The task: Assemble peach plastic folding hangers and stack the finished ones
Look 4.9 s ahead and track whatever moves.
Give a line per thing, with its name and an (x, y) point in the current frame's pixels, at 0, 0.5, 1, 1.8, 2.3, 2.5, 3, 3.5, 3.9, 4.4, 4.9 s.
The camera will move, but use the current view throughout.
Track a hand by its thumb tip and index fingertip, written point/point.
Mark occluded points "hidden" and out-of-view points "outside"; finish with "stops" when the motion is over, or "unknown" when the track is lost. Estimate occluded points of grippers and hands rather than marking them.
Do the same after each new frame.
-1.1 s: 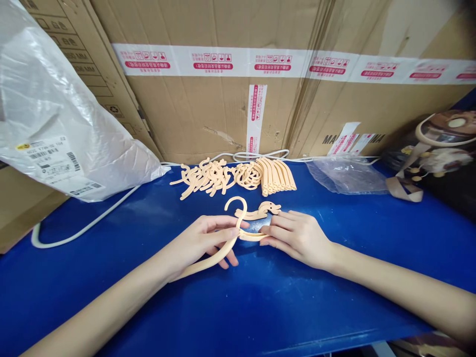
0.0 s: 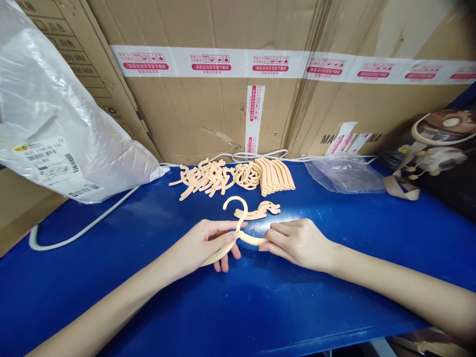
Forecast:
peach folding hanger with hook: (239, 231) (238, 232) (238, 233) (248, 245) (267, 234) (269, 232) (275, 227) (270, 225) stops
peach hanger extension piece: (255, 215) (255, 215) (255, 215) (255, 215) (255, 215) (255, 215) (255, 215) (255, 215) (255, 215) (248, 216) (216, 214)
peach hanger extension piece: (263, 206) (263, 206) (263, 206) (263, 206) (263, 206) (263, 206) (263, 206) (263, 206) (263, 206) (253, 211) (219, 208)
left hand: (245, 234)/(249, 227) (241, 239)/(241, 241) (242, 242)/(243, 234) (250, 257)/(252, 242) (248, 258)/(249, 250) (244, 252)/(245, 249) (246, 250)/(246, 242) (251, 252)/(250, 249) (249, 263)/(260, 234) (249, 259)/(248, 215) (219, 219)/(208, 218)
right hand: (262, 248)/(274, 245) (261, 246)/(271, 245) (272, 227)/(268, 215) (273, 240)/(253, 231) (269, 225)/(271, 228) (273, 224)/(268, 228) (283, 225)/(273, 228) (276, 222)/(268, 230) (276, 216)/(271, 225) (275, 215)/(269, 223) (272, 216)/(268, 221)

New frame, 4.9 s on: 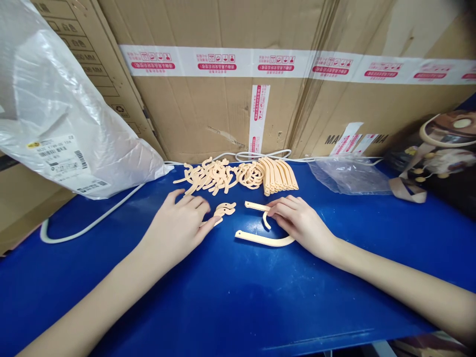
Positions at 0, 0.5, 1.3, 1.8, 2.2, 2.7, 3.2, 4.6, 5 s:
peach folding hanger with hook: (270, 224) (271, 222) (275, 215) (278, 222) (278, 219) (279, 218) (278, 218) (273, 221) (271, 225)
peach hanger extension piece: (220, 212) (223, 214) (221, 218) (229, 217) (233, 215) (243, 235) (243, 241) hidden hidden
peach hanger extension piece: (222, 206) (226, 208) (226, 214) (222, 216) (220, 217) (216, 220) stops
left hand: (222, 217)/(211, 216) (226, 219)/(228, 212) (225, 219)/(218, 225) (230, 220)/(225, 225) (228, 223)/(239, 216) (244, 237)/(242, 249) (246, 244)/(236, 247) (251, 242)/(237, 250) (248, 242)/(239, 256)
right hand: (275, 215)/(271, 220) (274, 211)/(268, 212) (268, 245)/(268, 242) (266, 255)/(269, 247) (266, 247)/(258, 237) (266, 243)/(257, 233) (266, 245)/(258, 236) (263, 251)/(250, 239) (263, 260)/(251, 238)

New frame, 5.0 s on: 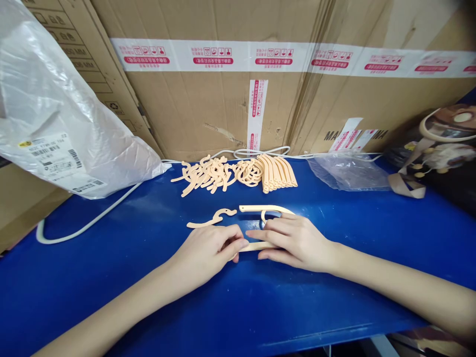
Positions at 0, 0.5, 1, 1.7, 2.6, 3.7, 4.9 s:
peach folding hanger with hook: (269, 222) (259, 221) (262, 224) (262, 223) (263, 221) (258, 226) (262, 239)
peach hanger extension piece: hidden hidden (185, 236) (232, 239) (251, 231) (246, 235) (251, 230)
peach hanger extension piece: (213, 218) (213, 218) (213, 218) (228, 200) (233, 212) hidden (191, 225)
left hand: (246, 240)/(238, 254) (238, 232)/(232, 246) (233, 255)/(238, 250) (227, 235)/(244, 227) (234, 237)/(241, 230) (239, 246)/(245, 233) (246, 239)/(249, 221)
right hand: (262, 258)/(250, 236) (272, 213)/(273, 215) (273, 214)/(265, 214) (273, 214)/(263, 210) (273, 213)/(264, 207) (271, 219)/(258, 217) (275, 253)/(253, 222)

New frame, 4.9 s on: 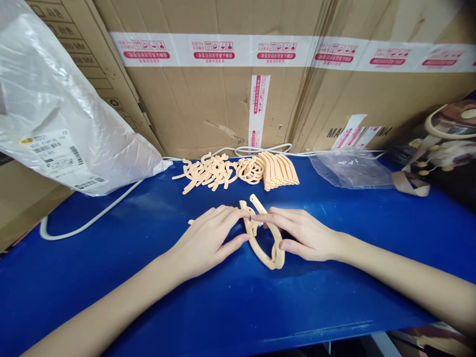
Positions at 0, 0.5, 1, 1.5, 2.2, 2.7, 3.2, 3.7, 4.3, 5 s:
peach folding hanger with hook: (263, 236) (242, 237) (241, 234) (242, 231) (241, 223) (252, 235) (252, 226) (251, 223) (253, 218) (253, 215)
peach hanger extension piece: (252, 227) (242, 216) (248, 214) (242, 212) (244, 208) hidden hidden hidden hidden hidden
peach hanger extension piece: (193, 222) (193, 222) (212, 215) (230, 209) (226, 202) (271, 229) (291, 213) (288, 220) (276, 214) (279, 214)
left hand: (247, 236)/(250, 219) (239, 226)/(242, 219) (240, 220)/(238, 224) (223, 213)/(235, 210) (230, 205)/(229, 204) (272, 223)/(258, 222) (263, 245)/(262, 236) (261, 237)/(257, 236) (259, 232)/(252, 236) (257, 228)/(252, 234)
right hand: (276, 251)/(254, 219) (265, 240)/(252, 221) (265, 264)/(267, 246) (263, 254)/(258, 237) (262, 249)/(254, 229) (271, 237)/(266, 227) (273, 216)/(287, 214) (274, 221)/(288, 222) (275, 213)/(271, 215) (273, 217)/(275, 217)

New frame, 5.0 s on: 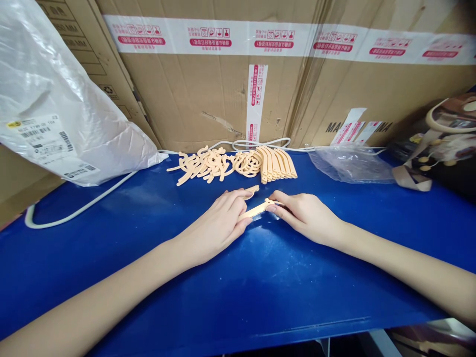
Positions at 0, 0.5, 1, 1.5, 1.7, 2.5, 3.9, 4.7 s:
peach hanger extension piece: (274, 202) (275, 201) (275, 205) (273, 207) hidden hidden hidden (279, 219)
right hand: (268, 207)/(272, 209) (268, 206)/(273, 211) (269, 206)/(280, 216) (270, 213)/(282, 217) (270, 214)/(281, 216) (265, 209)/(280, 217) (268, 214)/(281, 215) (266, 224)/(279, 223)

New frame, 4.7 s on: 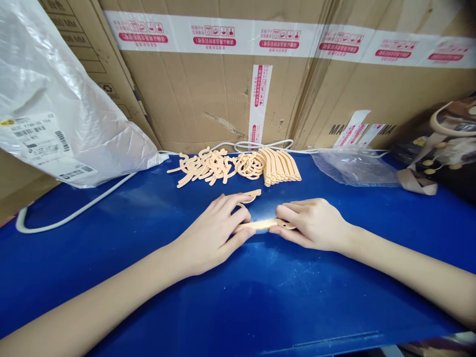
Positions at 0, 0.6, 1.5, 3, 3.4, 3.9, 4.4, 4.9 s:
peach folding hanger with hook: (249, 215) (238, 220) (237, 218) (241, 224) (247, 225) (257, 229) (266, 228) (257, 225)
peach hanger extension piece: hidden (239, 190) (238, 189) (242, 192) (243, 196) (248, 214) (252, 224) (239, 231)
peach hanger extension piece: (285, 224) (286, 243) (262, 220) (261, 238) (254, 228) (265, 230) (277, 229) (256, 213)
left hand: (252, 226)/(251, 229) (232, 213)/(242, 190) (233, 213)/(241, 194) (241, 212)/(246, 203) (228, 212)/(249, 208) (238, 222)/(256, 207) (248, 236)/(257, 206) (254, 252)/(253, 203)
right hand: (272, 230)/(285, 228) (288, 253)/(281, 254) (282, 242)/(264, 228) (279, 249)/(257, 247) (284, 222)/(257, 220) (280, 213)/(266, 207) (278, 222)/(262, 211) (275, 216)/(270, 204)

